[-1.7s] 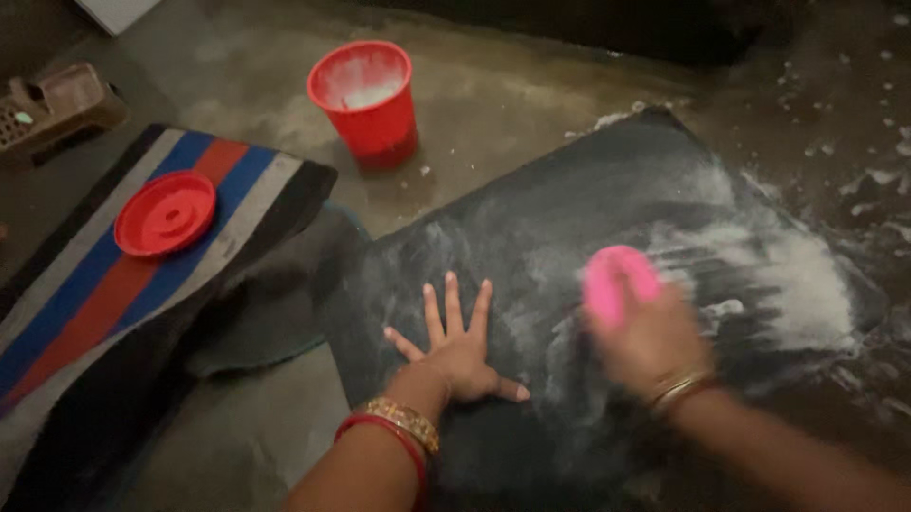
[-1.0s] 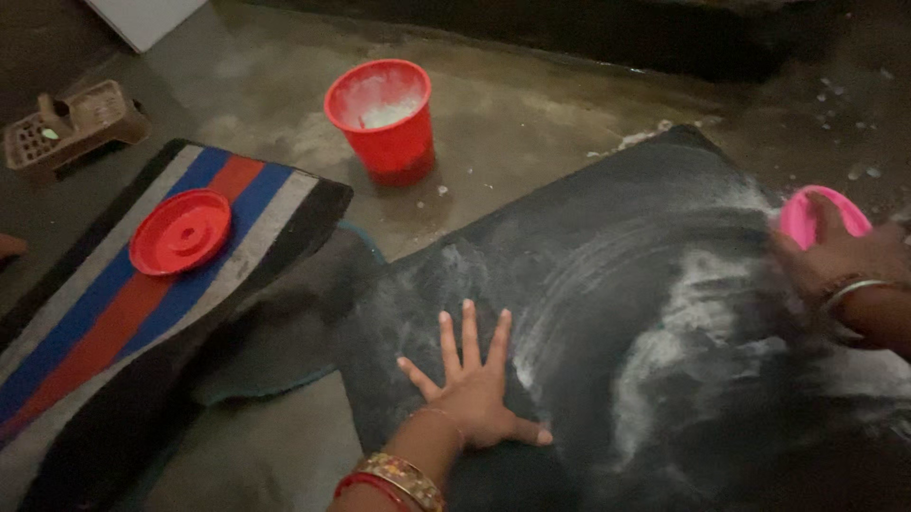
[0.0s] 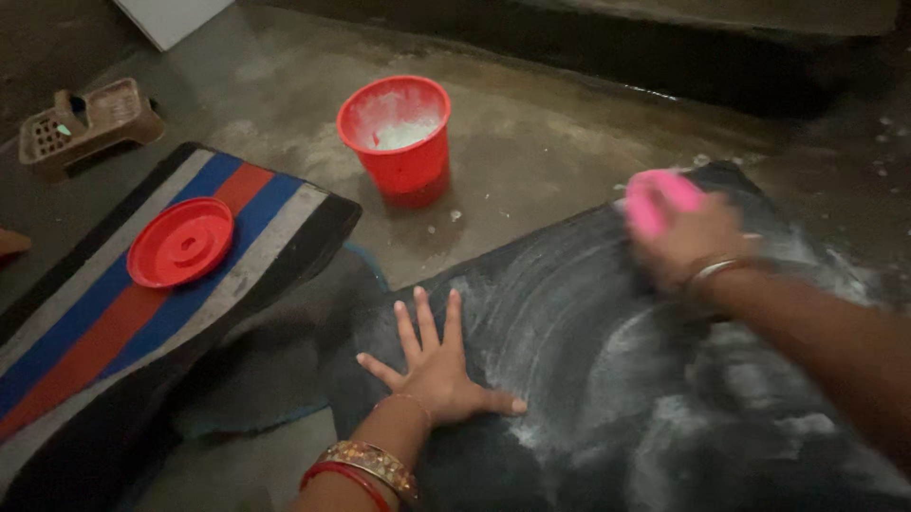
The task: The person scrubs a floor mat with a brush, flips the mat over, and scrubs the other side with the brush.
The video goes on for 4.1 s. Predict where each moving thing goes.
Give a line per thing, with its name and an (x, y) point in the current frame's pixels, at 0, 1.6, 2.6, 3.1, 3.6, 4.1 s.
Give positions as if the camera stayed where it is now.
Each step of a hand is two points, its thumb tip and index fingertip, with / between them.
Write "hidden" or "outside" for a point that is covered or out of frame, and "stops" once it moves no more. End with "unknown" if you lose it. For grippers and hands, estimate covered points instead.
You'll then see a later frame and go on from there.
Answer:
pink scrub brush: (665, 203) (851, 225) (584, 400) (878, 359) (647, 423) (679, 423)
left hand: (525, 416)/(447, 300) (522, 416)/(449, 296) outside/(492, 400) outside/(490, 398) stops
right hand: (632, 226)/(673, 204) (799, 240)/(865, 233) (557, 446)/(560, 367) (796, 376)/(856, 317) (595, 458)/(635, 384) (643, 458)/(647, 375)

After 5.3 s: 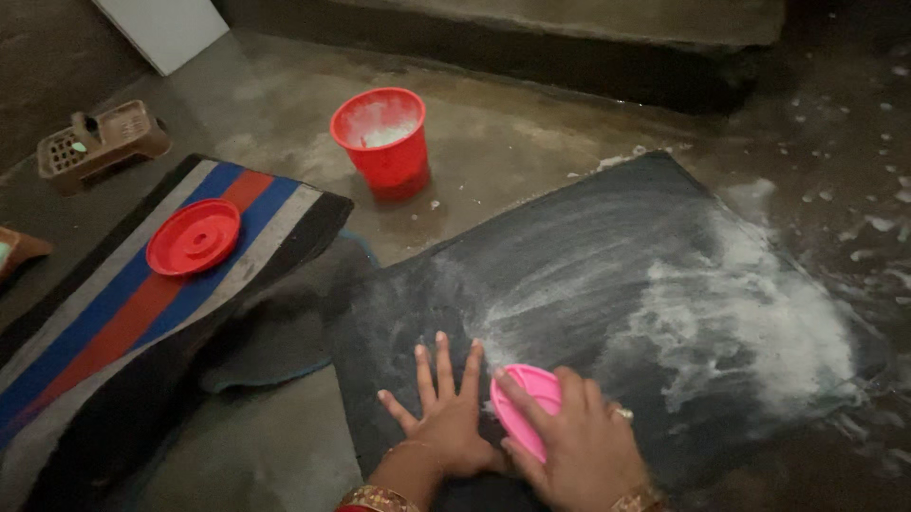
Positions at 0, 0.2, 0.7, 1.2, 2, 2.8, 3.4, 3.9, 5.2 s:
pink scrub brush: (530, 408) (550, 399) (751, 311) (845, 278) (519, 320) (809, 258) (466, 305) (570, 232) (457, 252)
left hand: (517, 466)/(472, 342) (525, 483)/(472, 345) (526, 477)/(472, 342) (523, 478)/(471, 344) (525, 483)/(471, 345) (524, 483)/(470, 347) (525, 482)/(471, 353) (519, 480)/(466, 344) (517, 337)/(442, 270)
right hand: (510, 450)/(502, 371) (531, 436)/(518, 358) (720, 327)/(729, 283) (795, 289)/(833, 257) (494, 350)/(499, 289) (762, 269)/(802, 232) (442, 336)/(449, 270) (547, 249)/(559, 207) (441, 280)/(438, 237)

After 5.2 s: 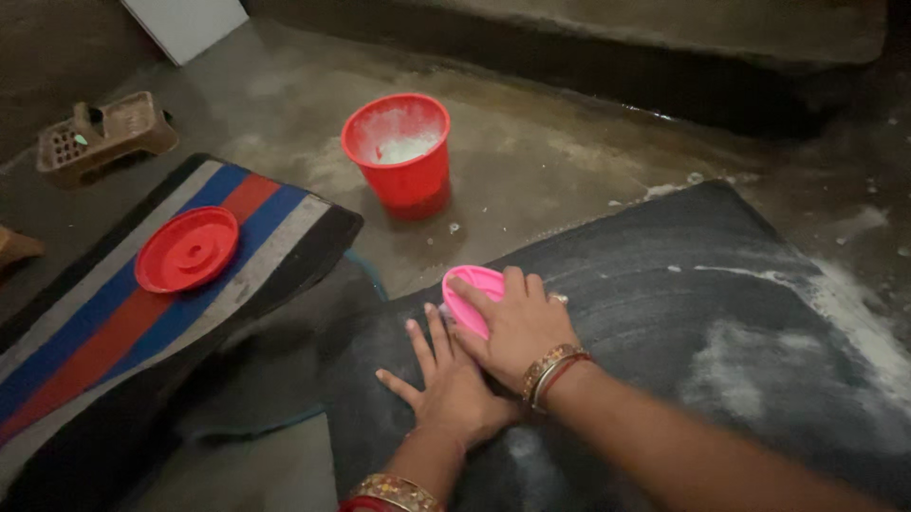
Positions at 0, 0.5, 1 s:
pink scrub brush: (477, 300) (611, 227) (793, 213)
right hand: (456, 335)/(456, 280) (581, 246)/(596, 203) (750, 218)/(797, 195)

